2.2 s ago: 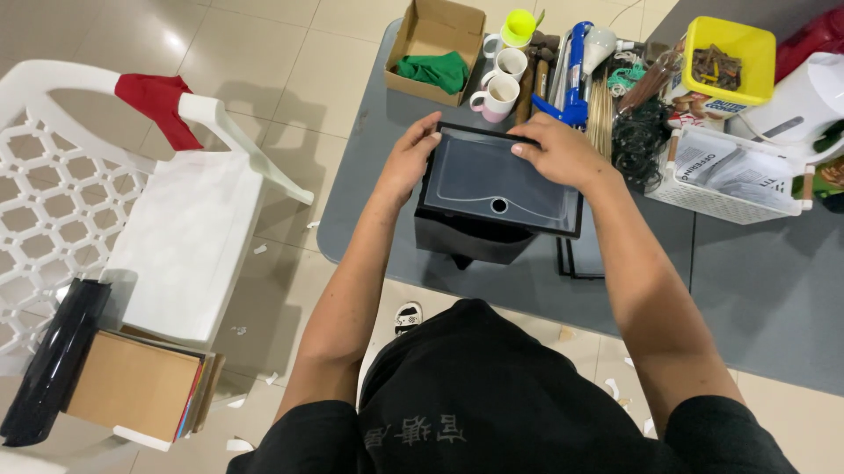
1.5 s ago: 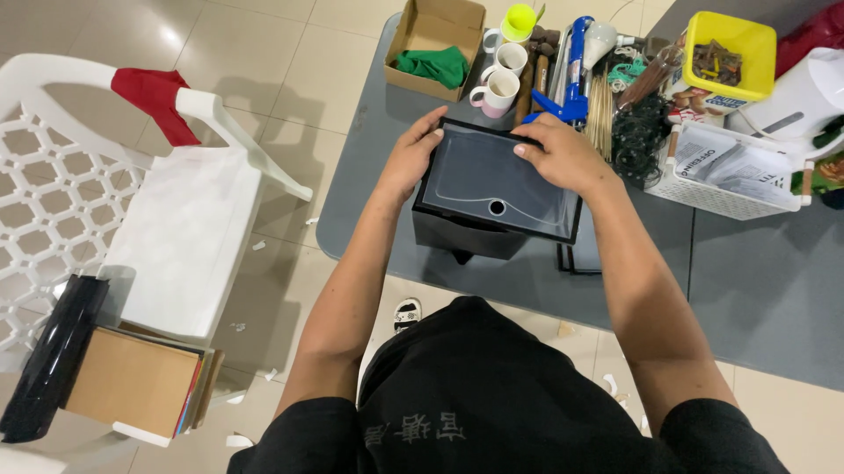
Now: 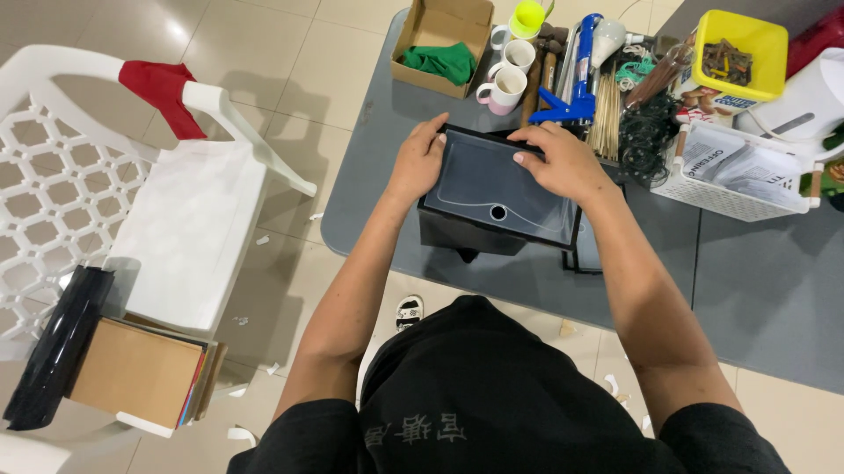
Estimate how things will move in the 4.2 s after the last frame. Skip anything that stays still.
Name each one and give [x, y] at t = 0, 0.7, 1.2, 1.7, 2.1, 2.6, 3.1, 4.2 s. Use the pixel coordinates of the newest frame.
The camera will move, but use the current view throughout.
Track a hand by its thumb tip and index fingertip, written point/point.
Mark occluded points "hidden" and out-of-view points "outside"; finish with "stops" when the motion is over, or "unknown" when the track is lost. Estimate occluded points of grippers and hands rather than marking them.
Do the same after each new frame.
black-framed clear door panel: [502, 186] [504, 183] [510, 171] [514, 159] [512, 159] [515, 158] [514, 165] [506, 168]
black folding plastic box body: [475, 233] [475, 231] [482, 223] [490, 218] [491, 218] [492, 216] [483, 216] [490, 224]
left hand: [441, 136]/[446, 114] [411, 195]/[405, 165] [444, 201]/[428, 157] [438, 195]/[432, 167] [438, 195]/[431, 164] [442, 200]/[434, 166] [450, 121]/[447, 101] [441, 125]/[441, 109]
right hand: [518, 161]/[512, 140] [517, 159]/[511, 136] [519, 154]/[495, 142] [481, 210]/[451, 170] [477, 208]/[446, 169] [489, 209]/[452, 175] [477, 221]/[454, 177] [581, 143]/[576, 134]

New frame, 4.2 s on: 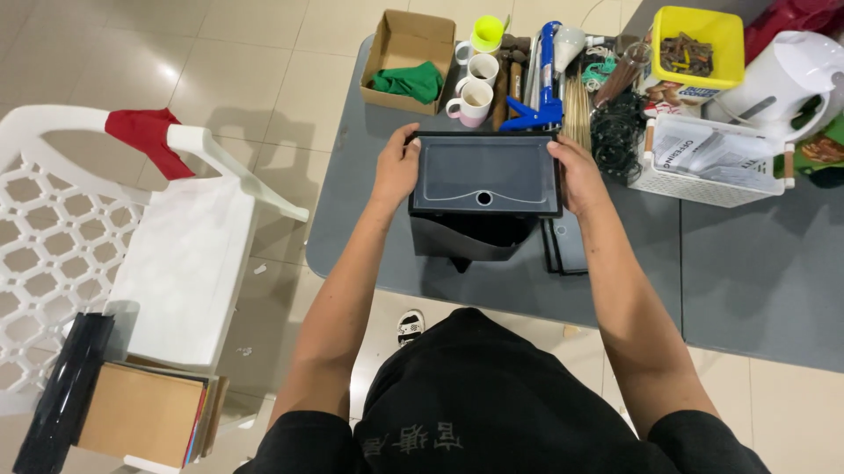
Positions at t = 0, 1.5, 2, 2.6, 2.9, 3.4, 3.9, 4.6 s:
black-framed clear door panel: [484, 174] [453, 159] [477, 157] [457, 207] [441, 206] [447, 200] [467, 176] [450, 198]
black folding plastic box body: [475, 230] [456, 222] [550, 205] [573, 205] [570, 216] [571, 212] [548, 214] [545, 229]
left hand: [415, 140]/[415, 124] [524, 195]/[521, 157] [477, 197]/[489, 167] [479, 242]/[464, 205] [453, 272]/[450, 227] [440, 241]/[432, 227] [463, 200]/[450, 196] [436, 231]/[445, 222]
right hand: [554, 143]/[549, 134] [537, 188]/[535, 175] [508, 173]/[508, 166] [506, 215]/[504, 192] [485, 259]/[493, 207] [501, 242]/[503, 203] [473, 224]/[479, 189] [528, 181]/[533, 170]

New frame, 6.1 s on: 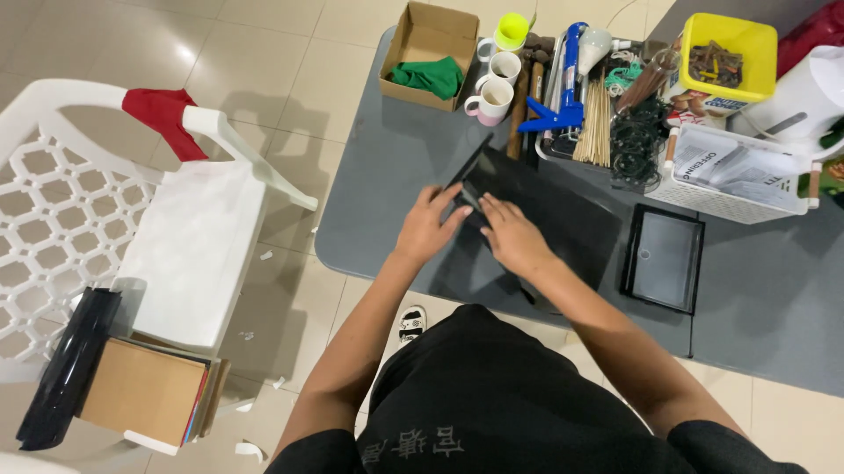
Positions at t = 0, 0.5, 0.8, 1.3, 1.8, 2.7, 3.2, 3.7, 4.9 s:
black-framed clear door panel: [463, 171] [509, 136] [517, 154] [525, 112] [527, 121] [547, 148] [540, 172] [536, 181] [534, 172]
black folding plastic box body: [541, 221] [506, 200] [528, 208] [507, 203] [513, 195] [515, 229] [514, 221] [509, 229] [509, 228]
left hand: [466, 211]/[457, 184] [474, 188]/[500, 164] [479, 198]/[500, 190] [480, 123]/[474, 81] [473, 167]/[443, 133] [473, 176]/[466, 175] [477, 187]/[468, 150] [454, 179]/[456, 147] [472, 161]/[464, 136]
right hand: [485, 232]/[483, 200] [532, 248]/[539, 235] [569, 231]/[614, 197] [549, 163]/[538, 128] [537, 175]/[529, 141] [558, 199]/[542, 171] [561, 217]/[541, 189] [566, 222]/[540, 200] [569, 227]/[536, 196]

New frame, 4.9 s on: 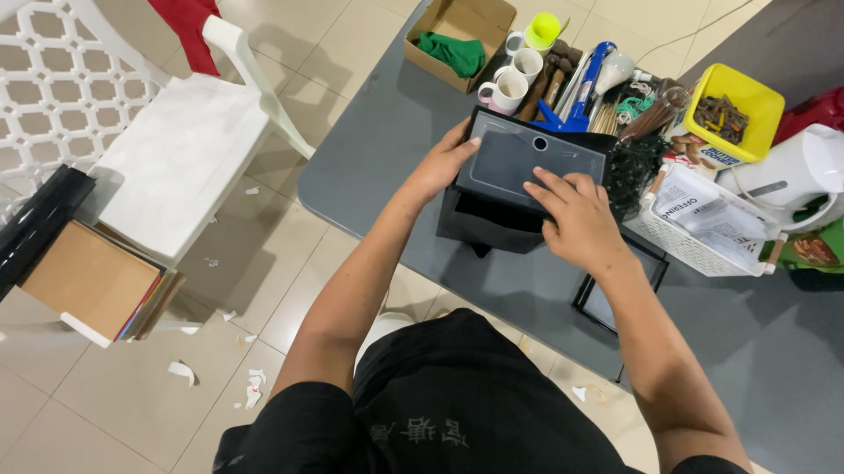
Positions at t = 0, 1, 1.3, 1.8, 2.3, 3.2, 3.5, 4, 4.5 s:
left hand: [477, 140]/[477, 115] [480, 223]/[451, 151] [477, 214]/[460, 141] [480, 219]/[468, 140] [455, 205]/[465, 142] [471, 125]/[484, 121] [476, 128]/[489, 124] [475, 114]/[487, 122] [483, 116]/[495, 121]
right hand: [551, 227]/[528, 188] [510, 220]/[503, 144] [511, 222]/[503, 145] [512, 222]/[502, 145] [515, 222]/[505, 144] [515, 222]/[507, 147] [513, 225]/[502, 149] stops

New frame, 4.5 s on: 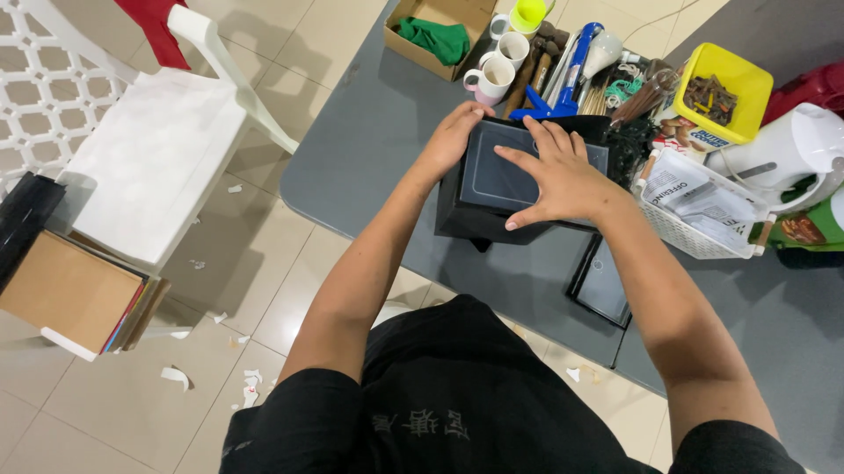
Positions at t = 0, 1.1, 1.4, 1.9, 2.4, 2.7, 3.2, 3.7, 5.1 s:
black-framed clear door panel: [535, 174] [530, 180] [535, 177] [553, 183] [557, 178] [554, 181] [543, 178] [548, 180] [562, 185]
black folding plastic box body: [488, 213] [470, 214] [472, 215] [481, 214] [482, 212] [481, 213] [479, 215] [479, 218] [500, 212]
left hand: [477, 112]/[489, 117] [478, 123]/[479, 120] [479, 124]/[479, 122] [498, 135]/[497, 132] [503, 134]/[498, 129] [502, 131]/[498, 128] [489, 125]/[489, 126] [489, 128]/[489, 129] [488, 242]/[493, 139]
right hand: [511, 230]/[497, 154] [472, 219]/[485, 176] [476, 217]/[480, 191] [476, 221]/[497, 201] [478, 218]/[516, 198] [476, 222]/[512, 212] [472, 225]/[510, 218] [486, 226]/[512, 217] [483, 221]/[515, 174]

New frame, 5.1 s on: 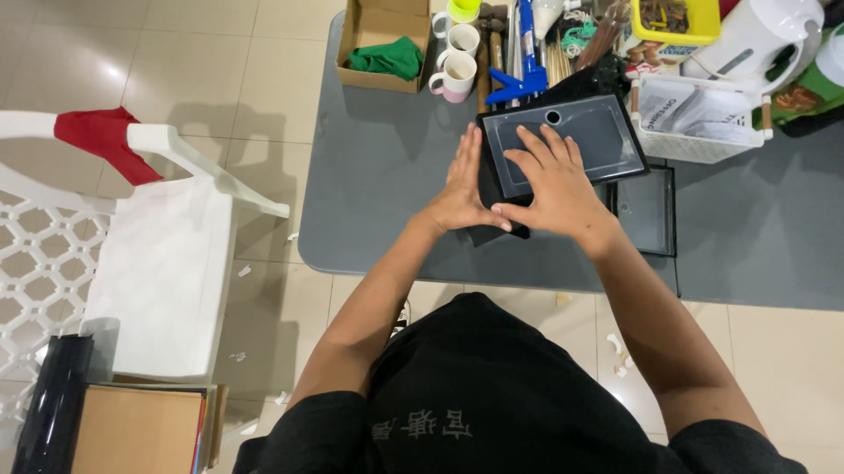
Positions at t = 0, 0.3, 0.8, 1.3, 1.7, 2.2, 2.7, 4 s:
black-framed clear door panel: [562, 147] [560, 144] [555, 142] [558, 142] [563, 125] [562, 119] [564, 121] [552, 138]
right hand: [499, 211]/[511, 155] [500, 207]/[511, 151] [500, 210]/[506, 155] [506, 209]/[511, 154] [522, 181]/[521, 141] [535, 170]/[509, 144] [518, 178]/[491, 155] [539, 196]/[497, 174]

